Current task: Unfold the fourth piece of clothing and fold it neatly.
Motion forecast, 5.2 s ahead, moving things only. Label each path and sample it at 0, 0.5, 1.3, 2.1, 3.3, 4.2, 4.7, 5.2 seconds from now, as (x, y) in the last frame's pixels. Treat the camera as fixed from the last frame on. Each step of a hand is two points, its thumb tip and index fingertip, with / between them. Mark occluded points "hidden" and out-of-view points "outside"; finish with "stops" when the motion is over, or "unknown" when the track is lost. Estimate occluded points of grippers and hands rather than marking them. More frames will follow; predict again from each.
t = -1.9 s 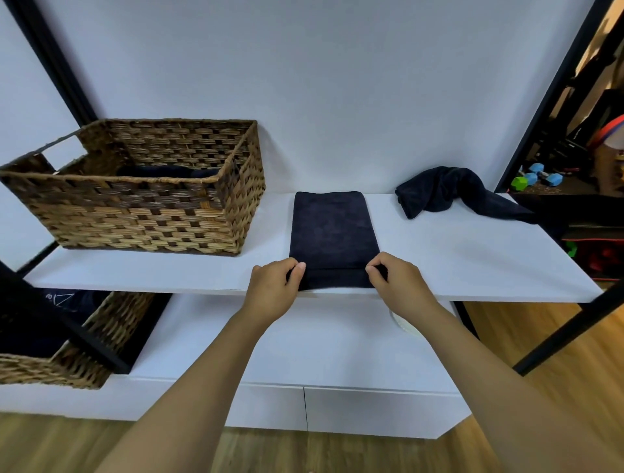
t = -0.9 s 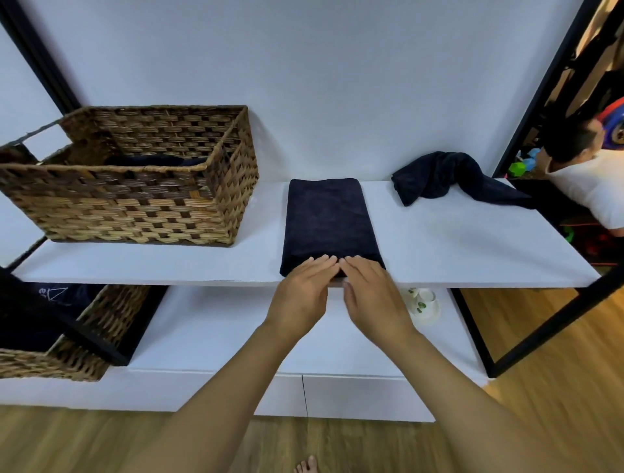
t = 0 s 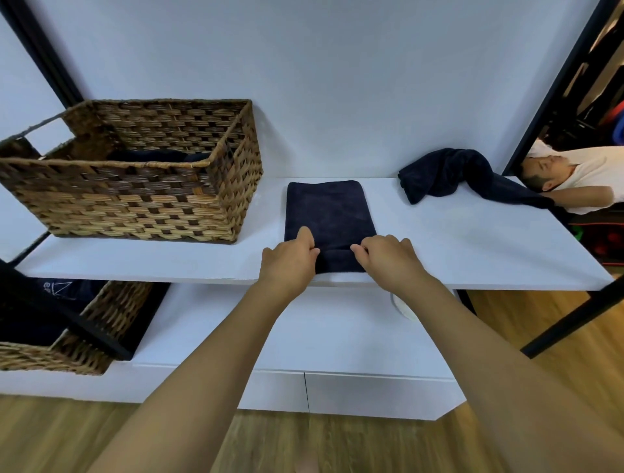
dark navy folded towel: (329, 226) (328, 226) (319, 218) (322, 221) (327, 221) (324, 233) stops
left hand: (309, 243)/(306, 249) (335, 270)/(331, 257) (321, 233)/(313, 242) (327, 240)/(322, 244) (322, 225)/(315, 246) (331, 239)/(322, 255) (332, 256)/(321, 237) (327, 237)/(321, 232)
right hand: (358, 243)/(371, 258) (355, 245)/(365, 258) (336, 234)/(341, 247) (337, 251)/(342, 238) (338, 242)/(342, 241) (349, 236)/(353, 240) (355, 217)/(359, 232) (337, 247)/(342, 233)

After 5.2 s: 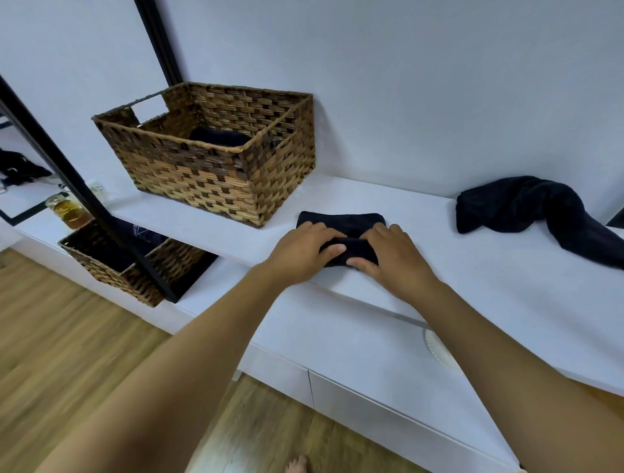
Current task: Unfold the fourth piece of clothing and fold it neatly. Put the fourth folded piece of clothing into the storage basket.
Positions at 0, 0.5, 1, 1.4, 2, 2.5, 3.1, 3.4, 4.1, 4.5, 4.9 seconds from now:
dark navy folded towel: (345, 240) (350, 242) (354, 239) (349, 245) (354, 247) (354, 249) (353, 256) (350, 258) (253, 166) (142, 95) (155, 98)
left hand: (340, 244)/(340, 237) (339, 220)/(327, 241) (347, 234)/(331, 240) (345, 219)/(334, 237) (353, 261)/(339, 250) (356, 265)/(340, 238) (344, 275)/(340, 243) (338, 272)/(327, 246) (263, 144)/(266, 174) (157, 132)/(160, 86) (179, 125)/(182, 85)
right hand: (349, 257)/(363, 244) (364, 241)/(369, 245) (371, 223)/(377, 243) (363, 232)/(374, 242) (371, 228)/(378, 241) (370, 220)/(382, 244) (357, 274)/(364, 248) (349, 274)/(361, 252) (251, 190)/(252, 161) (167, 126)/(172, 115) (176, 126)/(179, 98)

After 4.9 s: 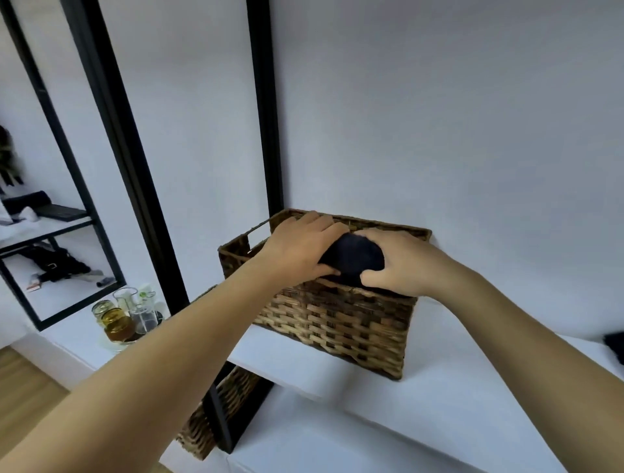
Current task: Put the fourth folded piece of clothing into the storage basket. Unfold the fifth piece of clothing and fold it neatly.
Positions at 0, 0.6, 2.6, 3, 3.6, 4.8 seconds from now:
dark navy folded towel: (353, 256) (363, 262) (365, 284) (365, 285) (358, 278) (358, 278)
dark navy towel with white logo: (616, 346) (616, 346) (616, 346) (616, 346) (616, 346) outside
left hand: (338, 269)/(343, 230) (359, 281)/(362, 264) (346, 288)/(359, 265) (348, 289)/(362, 264) (369, 231)/(376, 208) outside
right hand: (357, 278)/(348, 246) (374, 283)/(385, 276) (387, 299)/(394, 273) (390, 300)/(385, 260) (382, 241)/(396, 214) outside

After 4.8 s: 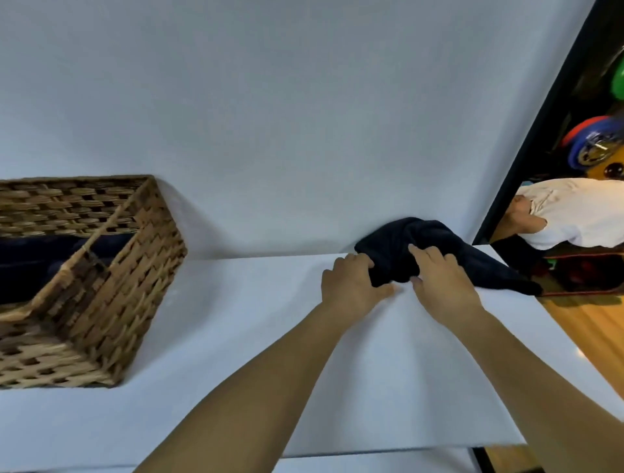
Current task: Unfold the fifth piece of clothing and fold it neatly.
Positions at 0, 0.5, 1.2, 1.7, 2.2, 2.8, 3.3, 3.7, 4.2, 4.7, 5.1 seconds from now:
dark navy towel with white logo: (434, 249) (418, 281) (314, 366) (322, 310) (304, 353) (240, 358) (191, 346) (195, 378) (294, 351) (289, 322) (291, 371)
left hand: (394, 288)/(373, 270) (303, 269)/(301, 270) (219, 333)/(214, 331) (164, 220)/(175, 229) (211, 286)/(228, 280) (68, 220)/(76, 228) outside (41, 242)/(35, 270) (169, 191)/(164, 210) (187, 235)/(185, 261) (249, 301)/(213, 340)
right hand: (416, 280)/(415, 250) (361, 279)/(363, 284) (336, 311)/(339, 305) (355, 227)/(359, 232) (300, 305)/(299, 254) (313, 247)/(341, 263) (339, 179)/(354, 204) (315, 225)/(317, 234) (372, 167)/(372, 184) (345, 210)/(349, 192) (337, 377)/(320, 357)

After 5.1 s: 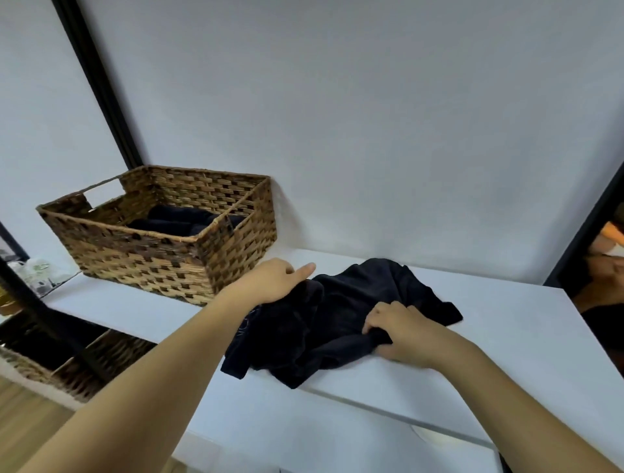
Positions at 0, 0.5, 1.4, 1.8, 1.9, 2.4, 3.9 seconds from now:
dark navy towel with white logo: (336, 317) (338, 308) (327, 282) (322, 305) (323, 306) (327, 263) outside
left hand: (317, 269)/(287, 290) (344, 317)/(322, 305) (273, 230)/(283, 237) (275, 282)/(268, 290) (275, 284)/(267, 292) (229, 183)/(242, 195) outside
right hand: (372, 348)/(361, 331) (412, 279)/(391, 266) (391, 246)/(370, 217) (356, 312)/(362, 307) (352, 319)/(367, 325) (396, 211)/(387, 225) (146, 365)/(127, 339)

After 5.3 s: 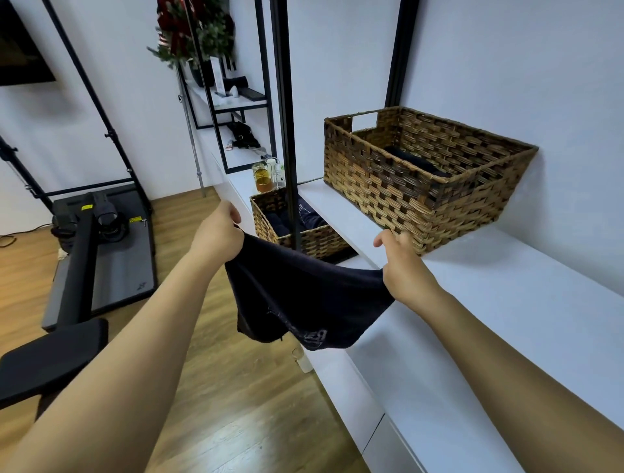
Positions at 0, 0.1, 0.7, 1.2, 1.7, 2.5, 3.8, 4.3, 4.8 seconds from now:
dark navy towel with white logo: (307, 295) (305, 300) (328, 303) (343, 293) (342, 304) (399, 226) outside (576, 307) (555, 311)
left hand: (222, 234)/(236, 221) (223, 234)/(238, 223) (338, 261)/(333, 248) (352, 232)/(344, 245) (362, 239)/(356, 251) (433, 95)/(425, 129) outside (548, 249)/(555, 266) (522, 269)/(565, 248)
right hand: (401, 266)/(378, 248) (398, 265)/(383, 247) (366, 238)/(364, 229) (364, 242)/(366, 239) (354, 240)/(350, 242) (445, 216)/(454, 214) outside (597, 259)/(589, 255) (577, 260)/(572, 259)

